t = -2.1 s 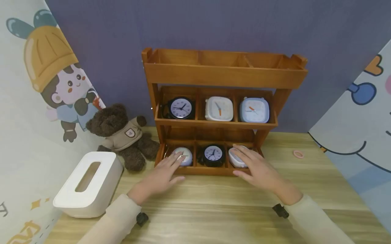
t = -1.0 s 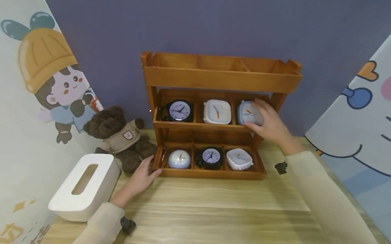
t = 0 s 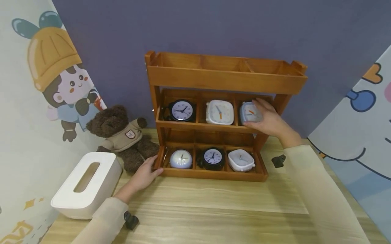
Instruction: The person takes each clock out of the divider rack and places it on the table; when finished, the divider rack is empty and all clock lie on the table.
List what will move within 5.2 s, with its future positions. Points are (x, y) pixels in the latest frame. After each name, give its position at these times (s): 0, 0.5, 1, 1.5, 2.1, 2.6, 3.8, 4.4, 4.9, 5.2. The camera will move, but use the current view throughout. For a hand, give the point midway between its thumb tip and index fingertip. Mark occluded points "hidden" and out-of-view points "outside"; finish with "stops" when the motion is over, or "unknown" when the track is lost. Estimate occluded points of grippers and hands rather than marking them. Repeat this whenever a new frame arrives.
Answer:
light blue square alarm clock: (252, 113) (251, 112) (256, 111) (261, 120) (293, 141) (288, 151) (274, 157) stops
right hand: (252, 111) (253, 110) (258, 108) (263, 118) (296, 139) (291, 147) (274, 153) (274, 153) (286, 146) (281, 142)

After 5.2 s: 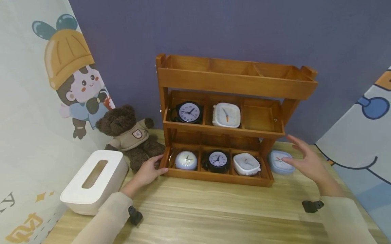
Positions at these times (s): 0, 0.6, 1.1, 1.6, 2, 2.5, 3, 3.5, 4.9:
white square alarm clock: (227, 115) (227, 115) (227, 115) (226, 115) (225, 115) (223, 115) (222, 114) (224, 112) (282, 163)
right hand: (289, 147) (280, 140) (244, 125) (227, 115) (225, 114) (222, 113) (220, 112) (223, 110) (281, 162)

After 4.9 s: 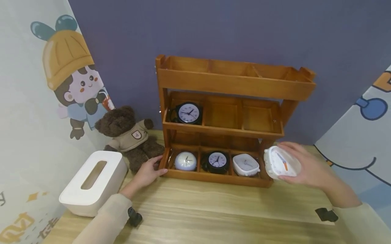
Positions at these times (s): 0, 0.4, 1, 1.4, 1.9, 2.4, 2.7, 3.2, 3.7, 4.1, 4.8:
white square alarm clock: (282, 163) (293, 180) (290, 189) (289, 188) (289, 188) (296, 192) stops
right hand: (281, 163) (293, 178) (290, 187) (288, 187) (288, 186) (280, 176) (263, 169) (226, 148) (197, 121) (189, 114) (185, 111)

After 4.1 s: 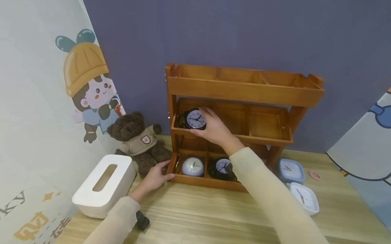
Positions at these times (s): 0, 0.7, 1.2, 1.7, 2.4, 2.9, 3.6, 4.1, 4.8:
black twin-bell alarm clock: (196, 119) (195, 119) (194, 118) (194, 117) (195, 111) (198, 116) (230, 156) (262, 191) (270, 205)
right hand: (196, 119) (192, 116) (192, 115) (192, 115) (192, 109) (195, 115) (226, 155) (259, 189) (267, 203)

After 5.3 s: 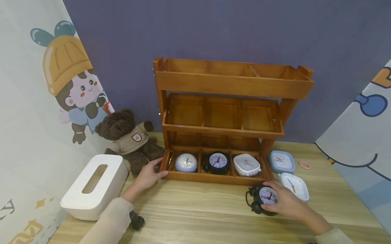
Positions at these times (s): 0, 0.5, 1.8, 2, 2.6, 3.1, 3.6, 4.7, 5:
white square alarm clock: (247, 164) (247, 164) (247, 165) (246, 165) (245, 164) (246, 164) (250, 163) (235, 196) (235, 198)
right hand: (264, 197) (264, 196) (249, 163) (248, 163) (246, 164) (247, 164) (251, 161) (234, 197) (233, 199)

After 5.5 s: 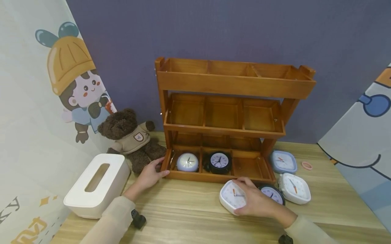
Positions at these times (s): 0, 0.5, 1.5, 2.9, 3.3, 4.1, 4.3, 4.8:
small black twin-bell alarm clock: (219, 161) (219, 161) (220, 162) (218, 162) (218, 158) (214, 169) (210, 174) (201, 189)
right hand: (235, 198) (236, 196) (224, 165) (218, 162) (218, 159) (212, 169) (208, 176) (199, 190)

